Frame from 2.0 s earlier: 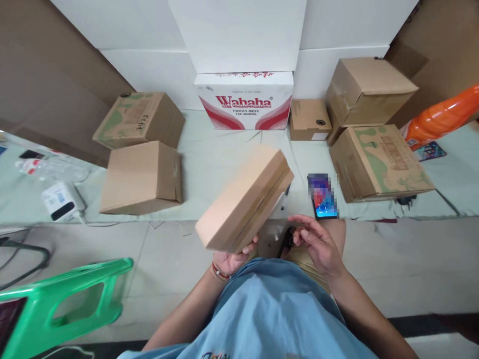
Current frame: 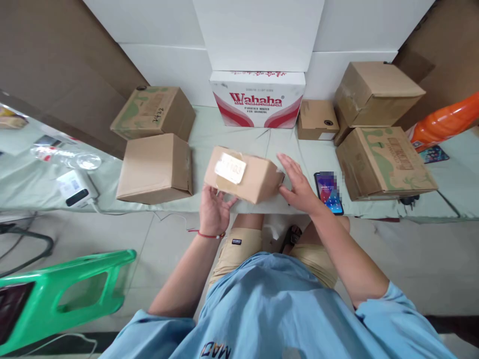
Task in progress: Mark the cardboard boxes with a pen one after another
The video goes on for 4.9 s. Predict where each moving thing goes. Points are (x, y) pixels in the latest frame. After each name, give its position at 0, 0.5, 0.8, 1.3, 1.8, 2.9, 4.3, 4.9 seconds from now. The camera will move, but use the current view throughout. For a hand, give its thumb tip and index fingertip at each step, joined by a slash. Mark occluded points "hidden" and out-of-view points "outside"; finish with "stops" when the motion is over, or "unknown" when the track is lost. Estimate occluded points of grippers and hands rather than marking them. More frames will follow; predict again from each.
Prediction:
long narrow cardboard box: (244, 177) (257, 204) (259, 199) (263, 205) (268, 200) stops
pen: (296, 184) (296, 184) (296, 184) (295, 184) (314, 168) (275, 162) (276, 153) (275, 157)
left hand: (212, 177)/(221, 176) (232, 218)/(240, 211) (248, 205)/(239, 190) (267, 214)/(249, 186) (277, 214)/(280, 195) stops
right hand: (282, 187)/(274, 157) (261, 188)/(256, 182) (259, 198)/(257, 180) (294, 186)/(299, 179) (310, 165)/(308, 165) (262, 157)/(261, 160) (266, 153)/(265, 153) (266, 158)/(264, 159)

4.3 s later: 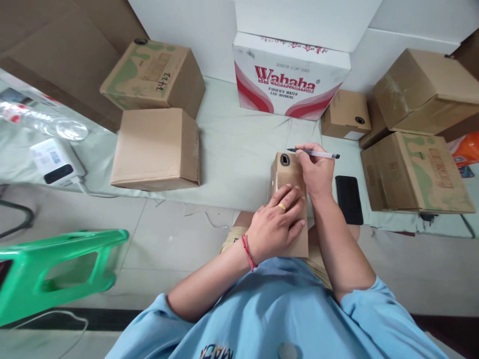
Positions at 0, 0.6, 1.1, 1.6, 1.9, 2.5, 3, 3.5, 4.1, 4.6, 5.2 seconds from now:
long narrow cardboard box: (290, 204) (290, 203) (289, 204) (290, 204) (290, 204) (292, 201) (292, 197) (282, 213) (280, 196) (259, 184) (219, 126)
pen: (314, 153) (312, 157) (317, 162) (315, 160) (326, 171) (314, 183) stops
black smartphone: (349, 199) (349, 199) (349, 199) (349, 199) (349, 199) (348, 195) (350, 200) (295, 174) (325, 175) (346, 194) (343, 193)
left hand: (302, 222)/(305, 202) (303, 221)/(306, 200) (303, 222)/(305, 201) (303, 222)/(305, 204) (302, 222)/(304, 201) (300, 220)/(307, 200) (295, 263)/(305, 240) (294, 247)/(309, 243) (296, 256)/(285, 228) (255, 224)/(246, 206) (235, 158)/(239, 146)
right hand: (298, 150)/(296, 149) (297, 156)/(294, 156) (302, 160)/(299, 166) (297, 161)/(293, 166) (321, 165)/(316, 161) (336, 204)/(358, 199) (336, 205)/(355, 200) (280, 190)/(306, 171) (302, 191)/(336, 173) (332, 201)/(355, 195) (330, 199)/(351, 194)

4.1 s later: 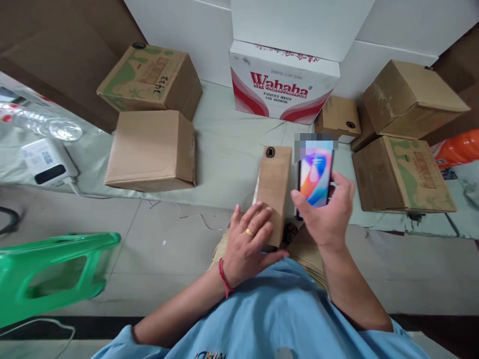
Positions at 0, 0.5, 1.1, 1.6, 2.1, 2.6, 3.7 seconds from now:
long narrow cardboard box: (272, 195) (251, 184) (214, 129) (202, 116) stops
black smartphone: (314, 176) (338, 195) stops
medium taped cardboard box: (412, 100) (412, 100) (412, 100) (412, 100) (412, 100) (406, 98) (375, 110)
large plain cardboard box: (152, 151) (152, 151) (152, 151) (130, 154) stops
left hand: (289, 254)/(278, 227) (250, 224)/(240, 206) (230, 160)/(234, 149) (217, 148)/(212, 132) (243, 197)/(248, 189) (244, 201)/(246, 198) (271, 213)/(274, 211)
right hand: (293, 191)/(326, 173) (325, 202)/(346, 196) (323, 200)/(343, 195) (323, 200)/(342, 195) (366, 145)/(425, 105) (392, 109)/(391, 118) (448, 161)/(443, 149)

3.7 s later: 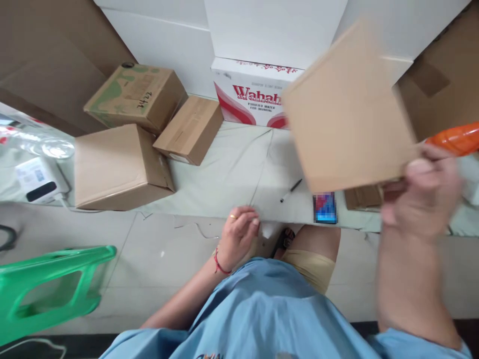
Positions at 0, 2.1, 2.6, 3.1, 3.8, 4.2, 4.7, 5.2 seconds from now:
medium taped cardboard box: (348, 115) (260, 192) (260, 192) (260, 192) (272, 180) (256, 168) (249, 170) (243, 181)
left hand: (255, 220)/(259, 218) (203, 178)/(202, 179) (212, 185)/(211, 180) (213, 194)/(227, 195) (248, 205)/(253, 196) (229, 193)/(237, 189) (208, 187)/(229, 205) (209, 200)/(224, 205)

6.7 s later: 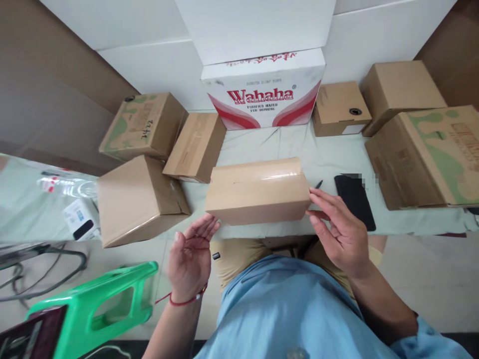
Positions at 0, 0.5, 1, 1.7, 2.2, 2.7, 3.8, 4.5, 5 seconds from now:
pen: (317, 186) (317, 186) (317, 186) (317, 186) (317, 186) (317, 186) (316, 190) (375, 191) (330, 228)
medium taped cardboard box: (258, 191) (263, 190) (268, 182) (257, 183) (266, 186) (258, 212) (242, 212) (246, 204) (246, 205)
left hand: (175, 230)/(204, 219) (197, 222)/(219, 218) (204, 265)/(218, 226) (203, 211)/(207, 199) (214, 228)/(210, 214) unknown
right hand: (313, 220)/(309, 197) (305, 209)/(303, 205) (315, 200)/(313, 202) (300, 191)/(296, 188) (302, 220)/(303, 210) (310, 220)/(299, 204) (315, 203)/(306, 193) (347, 183)/(357, 189) (298, 225)/(298, 225)

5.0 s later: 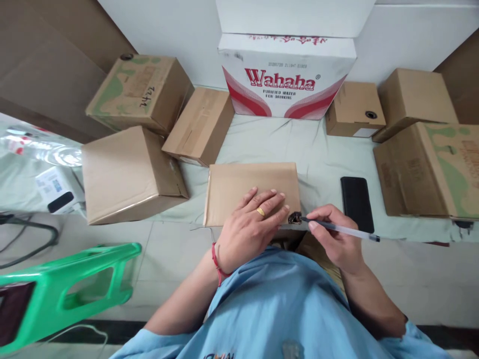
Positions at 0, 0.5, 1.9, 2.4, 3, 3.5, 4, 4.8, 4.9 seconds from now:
pen: (339, 227) (337, 222) (342, 228) (322, 202) (312, 199) (312, 199) (312, 199) hidden hidden
black smartphone: (357, 203) (357, 203) (357, 203) (357, 203) (354, 202) (358, 205) (340, 201) (303, 184) (305, 183)
medium taped cardboard box: (252, 195) (252, 195) (252, 194) (258, 192) (262, 190) (259, 197) (275, 206) (270, 207) (270, 206)
left hand: (276, 223)/(292, 210) (276, 223)/(292, 210) (277, 221)/(290, 210) (289, 212)/(295, 199) (244, 223)/(232, 185) (224, 232)/(241, 205) (267, 258)/(264, 231) (245, 235)/(229, 215) (246, 235)/(232, 218)
right hand: (309, 221)/(308, 221) (307, 215)/(306, 219) (313, 219)/(311, 224) (323, 198)/(317, 191) (340, 216)/(368, 205) (344, 217)/(369, 207) (333, 220)/(346, 194) (292, 209)/(320, 178) (293, 208)/(321, 177)

